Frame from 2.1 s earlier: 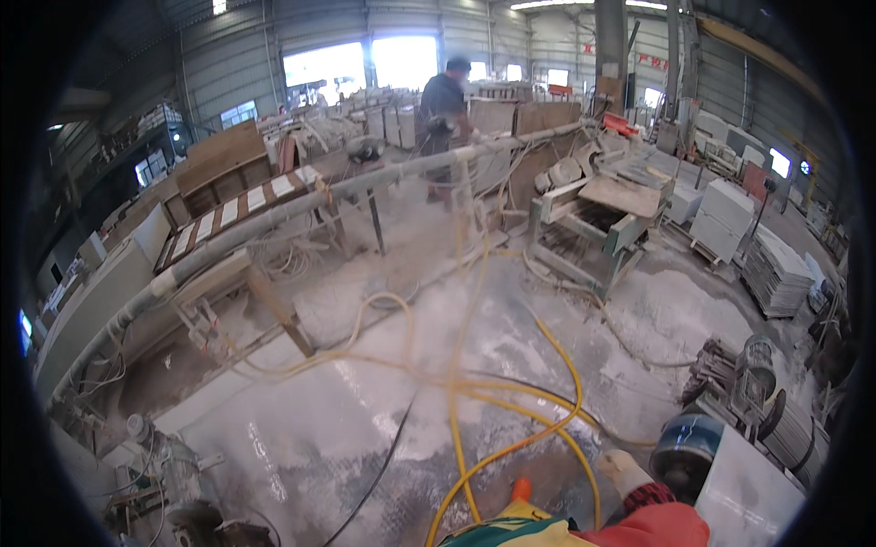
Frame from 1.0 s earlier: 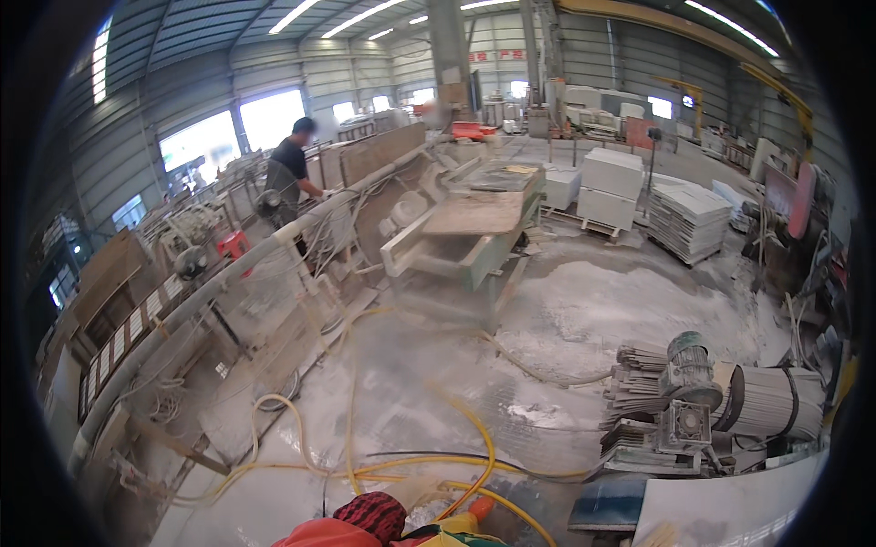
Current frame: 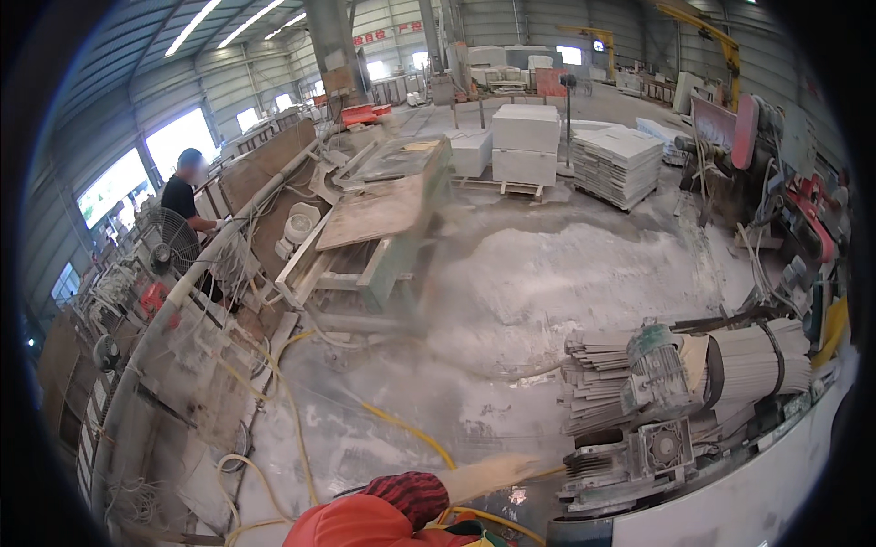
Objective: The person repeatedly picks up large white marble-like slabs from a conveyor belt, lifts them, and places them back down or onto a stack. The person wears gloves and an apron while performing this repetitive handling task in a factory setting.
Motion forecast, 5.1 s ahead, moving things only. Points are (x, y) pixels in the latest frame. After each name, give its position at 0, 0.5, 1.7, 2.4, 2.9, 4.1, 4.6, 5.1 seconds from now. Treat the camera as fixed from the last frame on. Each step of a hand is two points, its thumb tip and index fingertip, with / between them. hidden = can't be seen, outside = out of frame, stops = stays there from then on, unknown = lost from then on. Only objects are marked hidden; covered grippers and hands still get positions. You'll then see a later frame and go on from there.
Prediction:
left hand: (532, 475)/(537, 464) (639, 482)/(658, 462) outside/(617, 539) outside/(614, 546) outside outside (558, 546)/(602, 538) outside/(593, 539)
right hand: outside outside outside outside outside outside/(645, 539) outside/(640, 545) outside

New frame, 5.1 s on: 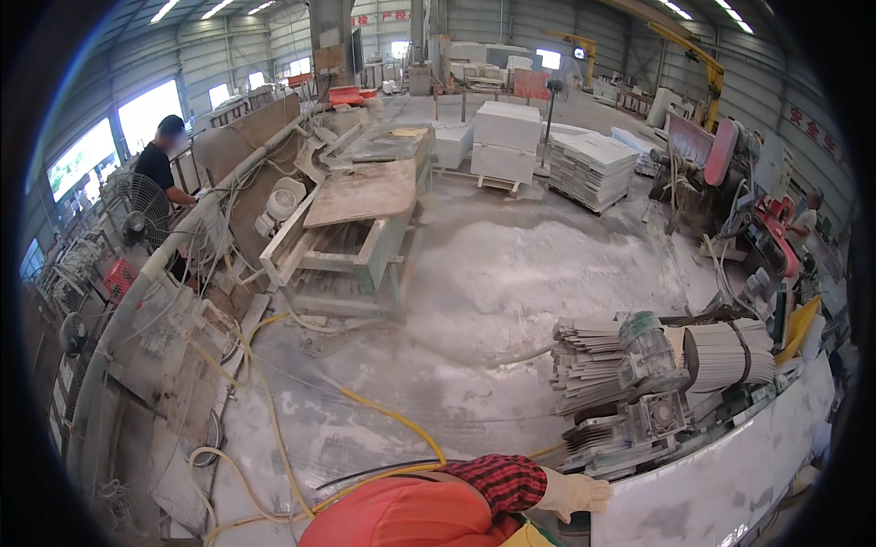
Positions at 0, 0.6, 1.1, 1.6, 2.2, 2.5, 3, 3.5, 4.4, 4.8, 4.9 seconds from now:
white marble slab with grey veins: (664, 513) (664, 513) (664, 513) (664, 513) (664, 513) (664, 513) (636, 532) (626, 527) (624, 546) stops
left hand: (564, 520)/(601, 506) (559, 527)/(597, 511) (573, 521)/(595, 502) (580, 513)/(595, 489) (592, 512)/(607, 483) (592, 511)/(610, 482) (601, 511)/(622, 483) (613, 513)/(631, 484) (664, 484)/(685, 458) (692, 493)/(696, 486) (692, 501)/(689, 492)
right hand: (619, 531)/(629, 525) (614, 544)/(615, 539) outside outside outside outside outside outside outside outside outside

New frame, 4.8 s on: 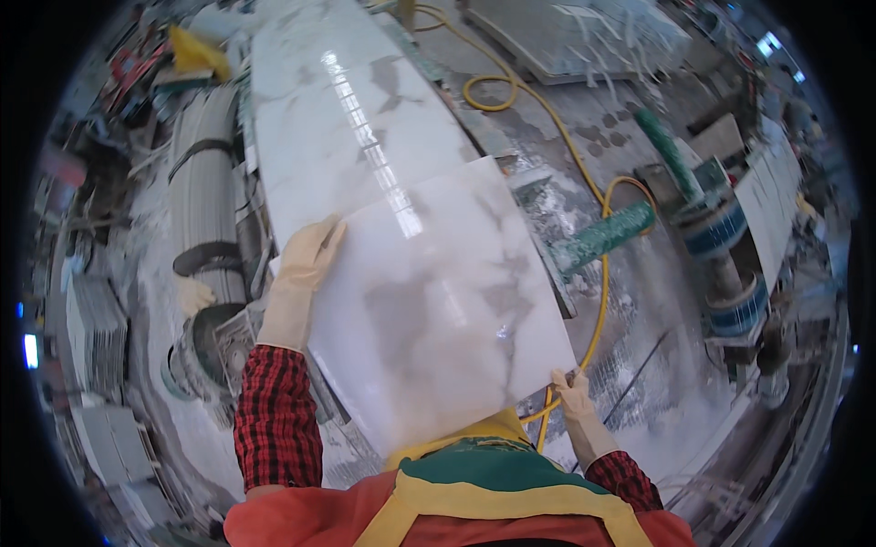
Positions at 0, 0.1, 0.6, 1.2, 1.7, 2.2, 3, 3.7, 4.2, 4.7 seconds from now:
white marble slab with grey veins: (431, 304) (435, 305) (464, 311) (696, 245) (710, 294) (720, 284) (730, 267) stops
left hand: (341, 230)/(334, 217) (354, 221)/(344, 220) (352, 207)/(327, 217) (577, 144)/(539, 170) (659, 218)/(635, 225) (697, 217)/(678, 223) (708, 215)/(688, 214) (708, 210)/(691, 213) (702, 208)/(684, 210) (705, 208)/(691, 200)
right hand: (555, 371)/(556, 367) (550, 375)/(545, 377) (517, 376)/(498, 376) (706, 319)/(699, 306) (741, 320)/(737, 324) (740, 329)/(731, 345) (716, 356)/(713, 358) (734, 339)/(724, 347) stops

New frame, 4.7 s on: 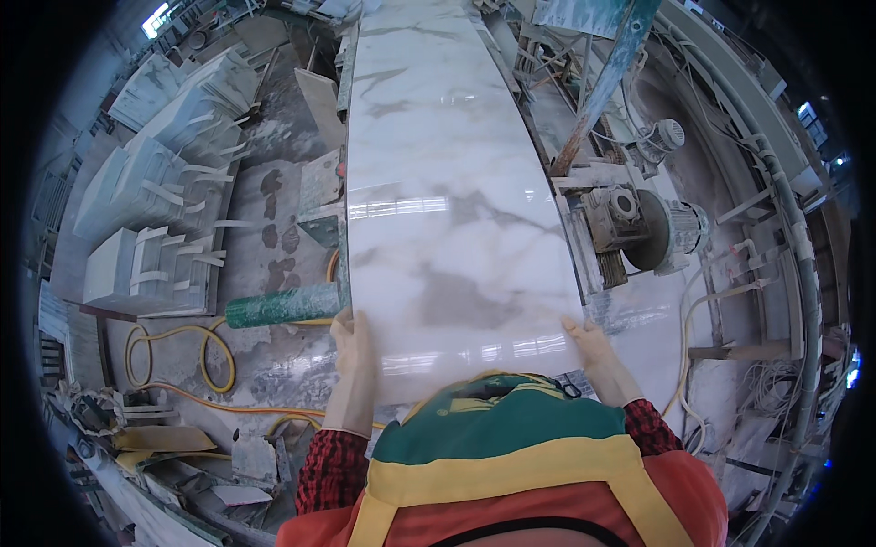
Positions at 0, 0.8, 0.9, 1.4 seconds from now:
white marble slab with grey veins: (463, 280) (464, 266) (463, 263) (451, 242)
left hand: (357, 313)/(346, 311) (425, 273)/(408, 241) (426, 257)/(408, 227) (413, 246)/(396, 217)
right hand: (563, 318)/(565, 320) (541, 301)/(555, 261) (518, 285)/(529, 246) (469, 201)/(490, 174)

